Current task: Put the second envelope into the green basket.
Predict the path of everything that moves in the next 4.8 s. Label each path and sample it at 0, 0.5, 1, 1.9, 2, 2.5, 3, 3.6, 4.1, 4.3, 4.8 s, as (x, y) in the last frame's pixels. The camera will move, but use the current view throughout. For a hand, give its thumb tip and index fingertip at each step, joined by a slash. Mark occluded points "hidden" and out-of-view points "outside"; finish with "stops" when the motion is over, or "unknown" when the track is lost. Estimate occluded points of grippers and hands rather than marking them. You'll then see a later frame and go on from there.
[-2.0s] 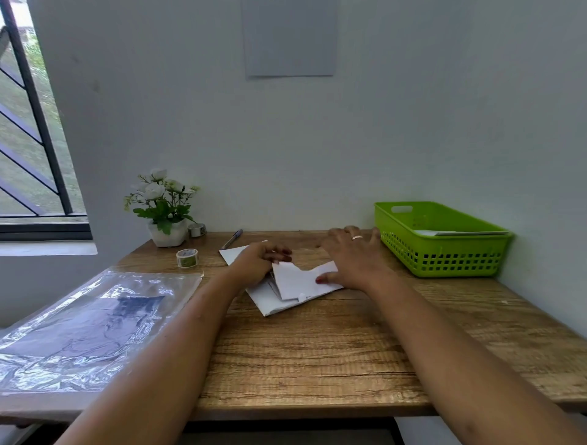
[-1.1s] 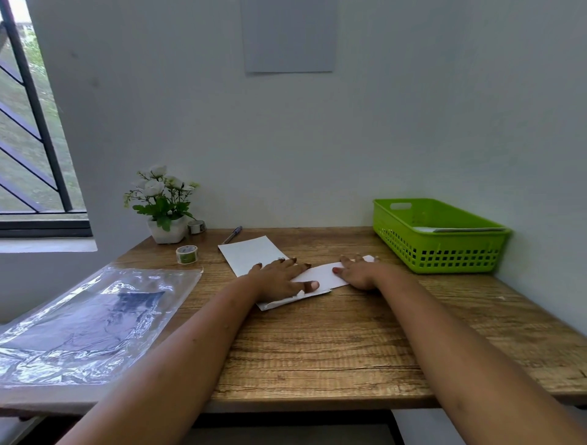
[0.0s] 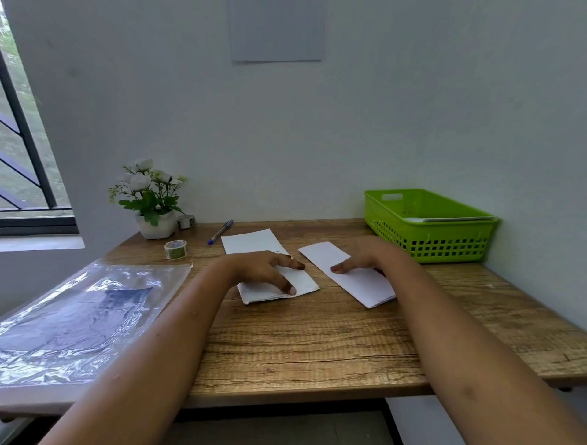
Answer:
white envelope: (266, 261) (266, 261) (267, 257) (265, 239) (265, 237) (288, 233) (290, 230) (287, 228) (283, 227) (282, 226) (309, 230)
folded white paper: (347, 273) (344, 266) (342, 258) (350, 249) (346, 254) (341, 268) (325, 264) (309, 261) (302, 252) (299, 250) hidden
left hand: (296, 289)/(306, 264) (286, 290)/(301, 268) (286, 284)/(286, 281) (276, 261)/(284, 246) (276, 258)/(285, 244) (287, 257)/(307, 240) (293, 254)/(306, 232) (288, 262)/(309, 236) (283, 257)/(304, 231) (286, 254)/(305, 230) (310, 256)/(330, 240)
right hand: (330, 269)/(356, 259) (334, 260)/(346, 247) (336, 249)/(325, 239) (333, 249)/(327, 249) (330, 252)/(324, 249) (316, 257)/(312, 254) (317, 248)/(327, 245) (325, 253)/(328, 238) (308, 257)/(314, 245) (306, 250)/(311, 242) (323, 244)/(327, 208)

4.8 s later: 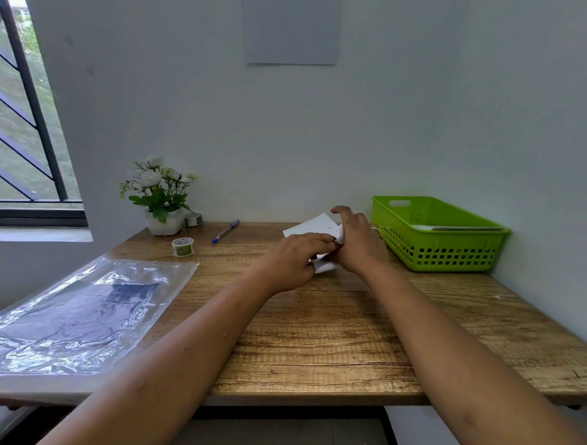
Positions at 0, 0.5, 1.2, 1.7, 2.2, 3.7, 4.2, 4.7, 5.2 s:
white envelope: (316, 233) (310, 248) (309, 250) (307, 248) (306, 252) (302, 250) (321, 254) (333, 260) (304, 251)
left hand: (317, 259)/(337, 244) (303, 271)/(326, 234) (302, 270)/(310, 268) (297, 273)/(309, 271) (290, 273)/(302, 266) (321, 272)/(313, 270) (357, 296)/(336, 280) (347, 305)/(333, 287) (288, 275)/(266, 272)
right hand: (329, 247)/(334, 211) (326, 274)/(324, 258) (321, 275)/(322, 272) (301, 278)/(313, 275) (328, 280)/(323, 273) (337, 257)/(333, 249) (347, 257)/(337, 251) (355, 250)/(349, 243) (336, 260)/(343, 253)

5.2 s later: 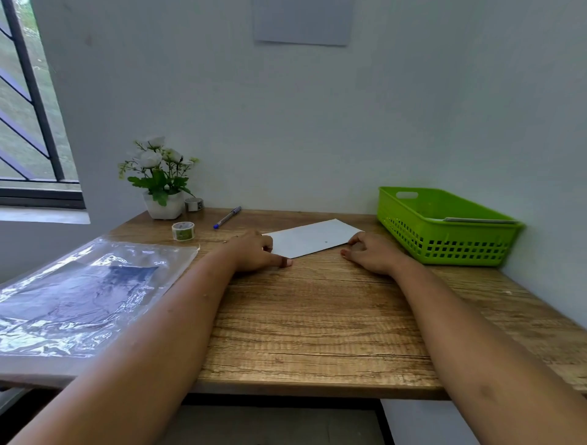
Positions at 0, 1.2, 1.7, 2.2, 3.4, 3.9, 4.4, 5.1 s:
white envelope: (310, 238) (318, 220) (319, 257) (311, 258) stops
roll of stamp stickers: (183, 231) (183, 231) (183, 231) (183, 231) (183, 231) (183, 231) (204, 214) (298, 216)
left hand: (292, 263)/(269, 259) (268, 210)/(257, 213) (255, 235)/(253, 230) (257, 241)/(276, 223) (264, 245)/(256, 230) (165, 230)/(167, 221) (190, 206)/(194, 206) (302, 220)/(295, 209)
right hand: (341, 250)/(348, 243) (372, 213)/(377, 206) (376, 239)/(371, 230) (320, 251)/(322, 242) (312, 265)/(341, 247) (197, 243)/(194, 222) (202, 221)/(205, 217) (321, 222)/(319, 213)

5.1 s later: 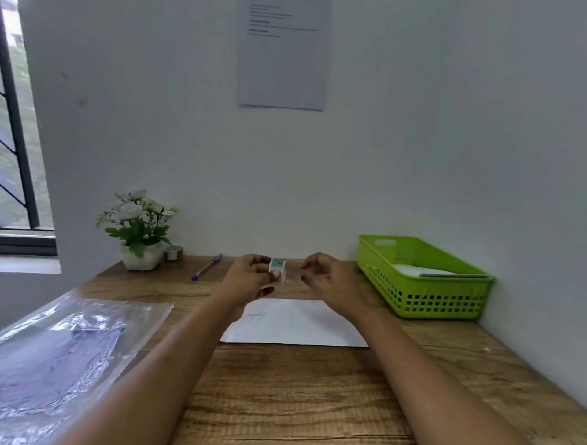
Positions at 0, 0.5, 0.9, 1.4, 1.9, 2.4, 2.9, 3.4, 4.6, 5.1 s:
white envelope: (295, 322) (295, 322) (295, 322) (295, 322) (295, 322) (295, 322) (295, 322) (283, 320) (278, 320) (278, 318)
roll of stamp stickers: (276, 271) (281, 284) (284, 285) (292, 287) (293, 291) (180, 270) (157, 286) stops
small teal stamp: hidden hidden hidden (300, 275) (314, 269) (302, 274) (307, 279) (352, 301) (338, 303) (337, 302)
left hand: (280, 275)/(274, 263) (284, 284)/(283, 271) (283, 287)/(284, 270) (287, 294)/(284, 279) (286, 298)/(288, 282) (176, 275)/(171, 272) (206, 264)/(210, 247) (337, 313)/(336, 296) (333, 309)/(332, 298) (334, 309)/(330, 296)
right hand: (299, 277)/(297, 268) (288, 280)/(288, 276) (296, 270)/(296, 272) (308, 268)/(305, 274) (323, 266)/(317, 266) (307, 281)/(307, 269) (307, 290)/(309, 266) (360, 300)/(355, 295) (348, 303)/(339, 302) (348, 303)/(336, 297)

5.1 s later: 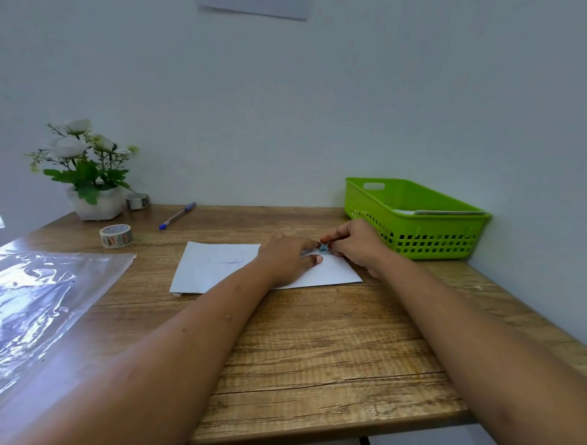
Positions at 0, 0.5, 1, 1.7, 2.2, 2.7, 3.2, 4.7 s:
white envelope: (260, 264) (260, 264) (260, 263) (259, 264) (261, 264) (260, 266) (258, 266) (376, 161)
small teal stamp: (324, 247) (324, 248) (325, 248) (325, 250) (324, 249) (323, 249) (322, 249) (353, 125)
left hand: (320, 254)/(315, 241) (319, 254)/(317, 243) (318, 253)/(316, 243) (317, 252)/(317, 241) (318, 252)/(317, 244) (318, 251)/(317, 242) (316, 250)/(316, 240) (340, 204)/(333, 192)
right hand: (335, 248)/(322, 242) (331, 250)/(322, 242) (328, 253)/(322, 243) (345, 251)/(329, 246) (347, 254)/(318, 248) (346, 253)/(320, 252) (345, 254)/(326, 248) (391, 194)/(405, 149)

